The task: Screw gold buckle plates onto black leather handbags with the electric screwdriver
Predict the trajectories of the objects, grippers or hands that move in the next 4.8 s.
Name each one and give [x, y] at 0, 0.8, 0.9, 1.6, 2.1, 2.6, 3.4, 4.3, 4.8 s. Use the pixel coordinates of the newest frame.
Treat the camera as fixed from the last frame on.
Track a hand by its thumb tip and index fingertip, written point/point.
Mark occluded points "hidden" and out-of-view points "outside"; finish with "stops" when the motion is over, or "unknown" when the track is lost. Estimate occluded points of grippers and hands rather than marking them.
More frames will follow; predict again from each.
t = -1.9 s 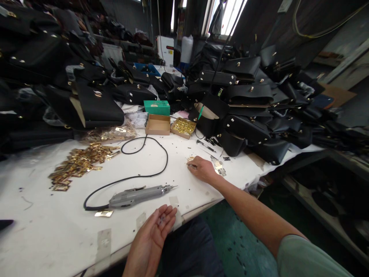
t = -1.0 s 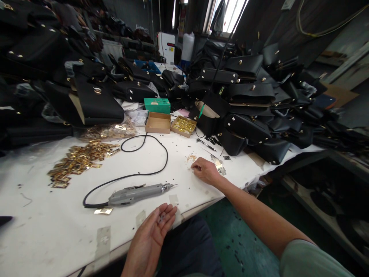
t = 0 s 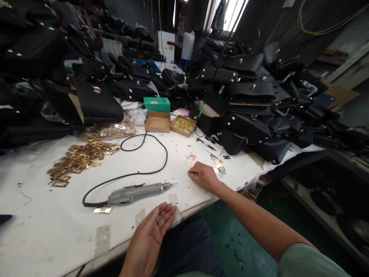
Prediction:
handful of small clear plastic bits: [161, 217] [162, 218] [162, 218] [170, 228] [170, 225] stops
left hand: [160, 209]/[167, 205] [161, 210]/[167, 205] [161, 210]/[167, 205] [169, 217]/[175, 213] [169, 214]/[176, 211] stops
right hand: [191, 173]/[188, 174] [194, 209]/[194, 209] [194, 209]/[194, 209] [182, 205]/[182, 205] [199, 164]/[196, 160] [196, 163]/[195, 165] [204, 157]/[203, 158] [199, 160]/[196, 160] [197, 158]/[194, 158]

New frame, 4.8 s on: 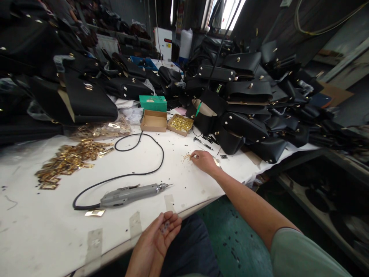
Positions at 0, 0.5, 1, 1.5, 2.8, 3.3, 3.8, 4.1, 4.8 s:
handful of small clear plastic bits: [165, 228] [165, 228] [165, 228] [165, 227] [165, 235] stops
left hand: [166, 216]/[171, 213] [165, 216]/[171, 213] [165, 215]/[172, 213] [165, 215]/[171, 214] [165, 222]/[171, 220] stops
right hand: [194, 158]/[191, 158] [193, 159]/[191, 160] [193, 157]/[192, 158] [192, 156]/[192, 157] [191, 173]/[189, 173] [196, 174]/[190, 170] [194, 176]/[188, 172] [191, 174]/[190, 171] [192, 174]/[189, 175]

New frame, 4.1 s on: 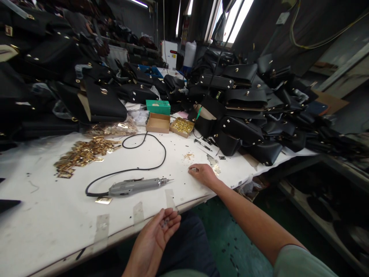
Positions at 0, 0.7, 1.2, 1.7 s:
right hand: [190, 171]/[189, 169] [191, 171]/[189, 172] [193, 166]/[190, 167] [190, 197]/[187, 190]

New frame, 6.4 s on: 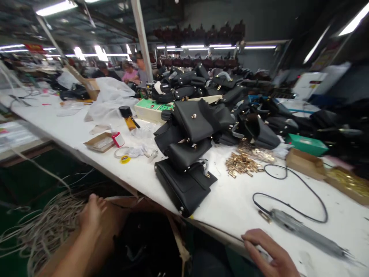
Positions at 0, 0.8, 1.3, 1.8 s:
black leather handbag: [182, 185] [182, 176] [212, 225] outside
grey electric screwdriver: [306, 233] [306, 233] [313, 226] outside
left hand: [98, 194]/[102, 193] [228, 176]/[224, 177] unknown
right hand: [251, 246]/[248, 245] outside [346, 246]/[335, 237] outside

